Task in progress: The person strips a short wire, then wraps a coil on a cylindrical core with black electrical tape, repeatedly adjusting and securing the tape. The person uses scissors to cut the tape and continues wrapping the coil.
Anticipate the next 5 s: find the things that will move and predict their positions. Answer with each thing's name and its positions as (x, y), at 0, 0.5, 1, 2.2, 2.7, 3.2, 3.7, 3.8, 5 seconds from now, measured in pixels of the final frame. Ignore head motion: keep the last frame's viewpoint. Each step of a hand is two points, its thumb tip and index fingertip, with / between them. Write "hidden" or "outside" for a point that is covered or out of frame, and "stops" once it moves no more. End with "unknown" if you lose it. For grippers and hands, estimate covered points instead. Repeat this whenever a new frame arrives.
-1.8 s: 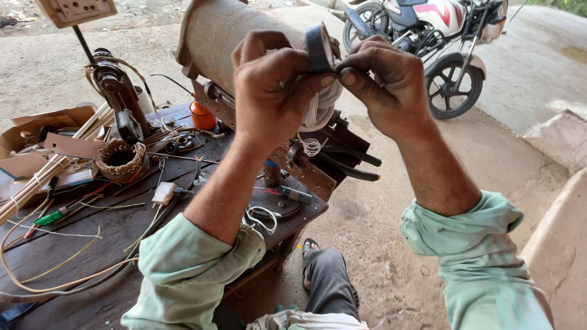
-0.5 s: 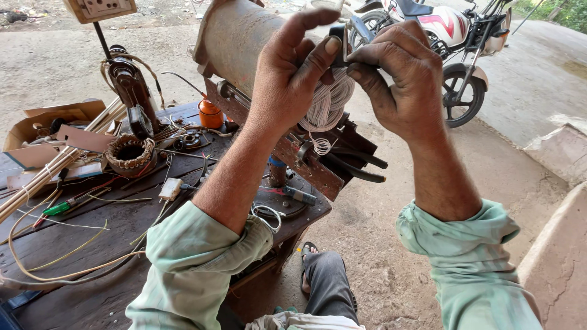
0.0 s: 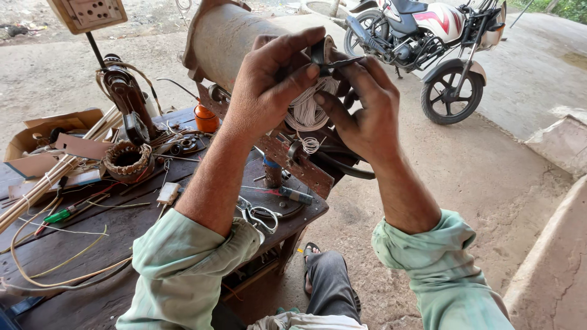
black electrical tape roll: (322, 52) (325, 92) (324, 98) (307, 89) (312, 53) (320, 56) (324, 94) (323, 93) (315, 64)
white lead wire with black-taped joint: (343, 62) (339, 68) (328, 72) (333, 78) (331, 66) (328, 66) (319, 82) (320, 75) (333, 77)
left hand: (316, 71)/(315, 34) (314, 76)/(315, 35) (301, 90)/(322, 18) (296, 94)/(302, 88) (294, 96)/(307, 83) (297, 90)/(303, 79) (303, 98)/(303, 88) (303, 99)/(303, 87) (301, 100)/(305, 96)
right hand: (320, 98)/(333, 64) (331, 88)/(334, 108) (317, 102)/(311, 74) (329, 106)/(324, 94) (299, 70)/(325, 68) (296, 103)/(323, 70) (330, 83)/(332, 92) (336, 86)/(333, 82) (312, 84)/(323, 77)

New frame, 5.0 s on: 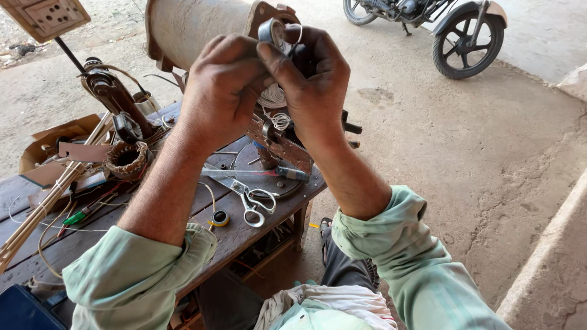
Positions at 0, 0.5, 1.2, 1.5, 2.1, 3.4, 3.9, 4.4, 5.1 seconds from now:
black electrical tape roll: (271, 35) (289, 78) (294, 97) (267, 52) (292, 82) (287, 93) (302, 101) (288, 75) (293, 88)
white lead wire with black-taped joint: (293, 46) (288, 59) (284, 74) (292, 59) (289, 65) (288, 56) (290, 75) (277, 46) (285, 54)
left hand: (265, 77)/(268, 71) (270, 78)/(274, 66) (266, 83)/(270, 75) (267, 84)/(269, 79) (277, 81)/(272, 77) (270, 94)/(272, 90) (284, 90)/(276, 89) (280, 92)/(275, 91) (272, 94)/(270, 91)
right hand: (271, 58)/(285, 47) (296, 70)/(302, 63) (313, 87)/(293, 86) (278, 79)/(286, 55) (295, 78)/(282, 51) (277, 56)/(282, 55) (303, 84)/(289, 76) (322, 87)/(300, 82) (275, 57)/(273, 73)

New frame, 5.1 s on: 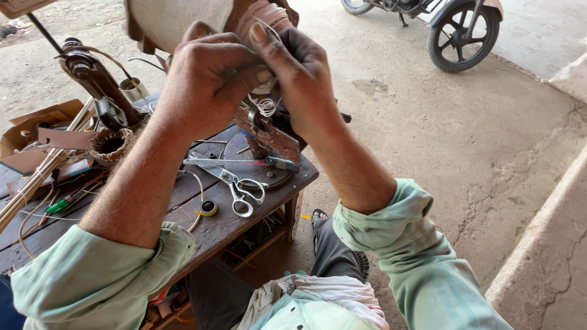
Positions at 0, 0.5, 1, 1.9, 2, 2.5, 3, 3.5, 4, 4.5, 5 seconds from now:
black electrical tape roll: (283, 71) (287, 81) (306, 88) (259, 33) (258, 29) (251, 43) (290, 76) (336, 126) (255, 198) (227, 197) (222, 200)
white lead wire with black-taped joint: (275, 35) (277, 61) (277, 71) hidden hidden hidden (276, 58) (270, 59) (260, 57) (272, 64) (266, 56)
left hand: (261, 77)/(260, 74) (267, 80)/(261, 79) (261, 83)/(257, 81) (265, 72)/(262, 72) (262, 72)/(250, 77) (255, 74)/(252, 71) (265, 76)/(263, 64) (267, 68)/(268, 60) (253, 76)/(232, 10) (261, 69)/(249, 60) (260, 58)/(244, 53)
right hand: (264, 37)/(262, 55) (295, 61)/(277, 54) (304, 69)/(289, 68) (287, 61)/(279, 52) (283, 53)/(278, 49) (270, 39)/(264, 64) (293, 58)/(278, 45) (328, 100)/(304, 99) (247, 205)/(243, 197) (224, 205)/(226, 184) (281, 73)/(269, 32)

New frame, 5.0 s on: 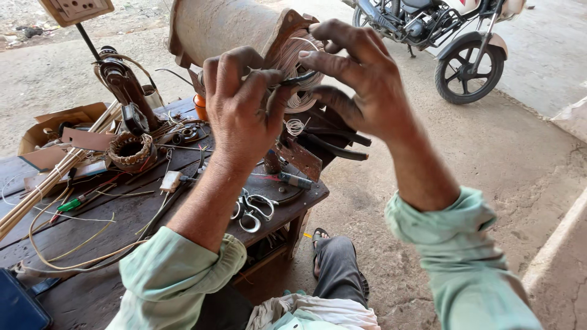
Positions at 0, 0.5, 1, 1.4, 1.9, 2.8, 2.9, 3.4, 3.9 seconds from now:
white lead wire with black-taped joint: (299, 79) (303, 60) (298, 57) (302, 56) (301, 60) (299, 61) (299, 61) (286, 56) (292, 59)
left hand: (291, 80)/(277, 74) (295, 77)/(280, 69) (286, 77)/(271, 76) (292, 76)/(272, 91) (290, 77)/(270, 92) (289, 81)/(266, 101) (288, 81)/(266, 99) (274, 78)/(259, 81) (270, 70)/(268, 52)
right hand: (312, 95)/(305, 58) (316, 50)/(322, 46) (314, 48)/(321, 43) (323, 39)/(329, 36) (329, 49)/(322, 41) (321, 44)/(324, 38) (317, 44)/(318, 39) (317, 52)/(319, 33) (299, 80)/(304, 42)

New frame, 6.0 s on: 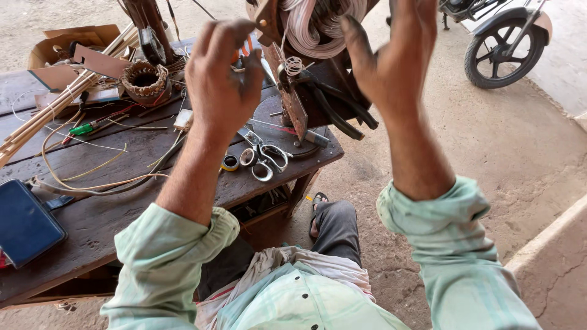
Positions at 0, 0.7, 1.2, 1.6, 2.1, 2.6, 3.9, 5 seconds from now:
long curly white lead wire: (293, 66) (287, 76) (285, 146) (277, 171) (292, 83) (288, 115) (295, 89) (288, 105)
short white lead wire: hidden hidden (296, 84) (292, 85) (289, 69) hidden hidden hidden
left hand: (251, 51)/(247, 26) (287, 52)/(288, 42) (289, 54)/(292, 50) (286, 50)/(294, 48) (299, 94)/(275, 35) (291, 155)/(297, 145) (322, 91)/(292, 26) (274, 93)/(281, 53)
right hand: (346, 23)/outside (277, 101)/(292, 114) (278, 265)/(285, 238) (289, 293)/(275, 280) (335, 172)/(336, 167) (288, 96)/(300, 92) (300, 132)/(315, 117) (299, 155)/(295, 137)

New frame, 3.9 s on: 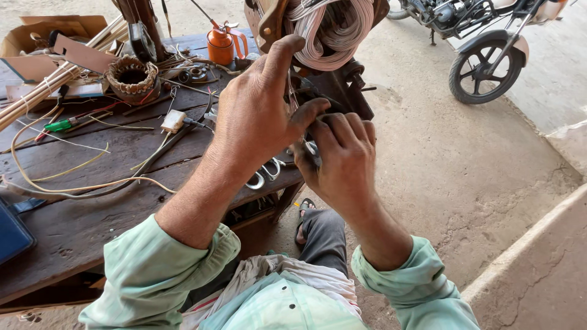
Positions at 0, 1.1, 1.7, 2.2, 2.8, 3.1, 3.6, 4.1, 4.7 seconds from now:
long curly white lead wire: (293, 99) (285, 114) (287, 156) (301, 121) (298, 150) (307, 136) (255, 125) (283, 148) (292, 143)
short white lead wire: hidden hidden hidden (261, 74) (287, 72) (287, 69) (285, 64) stops
left hand: (321, 102)/(295, 36) (271, 101)/(281, 62) (281, 113)/(306, 45) (273, 73)/(270, 70) (273, 93)/(271, 66) (291, 104)/(286, 81) (251, 73)/(254, 62) (295, 56)/(282, 40) (260, 117)/(258, 117)
right hand: (296, 142)/(312, 128) (294, 166)/(291, 147) (280, 169)/(279, 152) (331, 170)/(322, 158) (321, 178)/(315, 164) (346, 169)/(340, 160) (286, 191)/(280, 168) (309, 215)/(305, 195) (313, 205)/(313, 177)

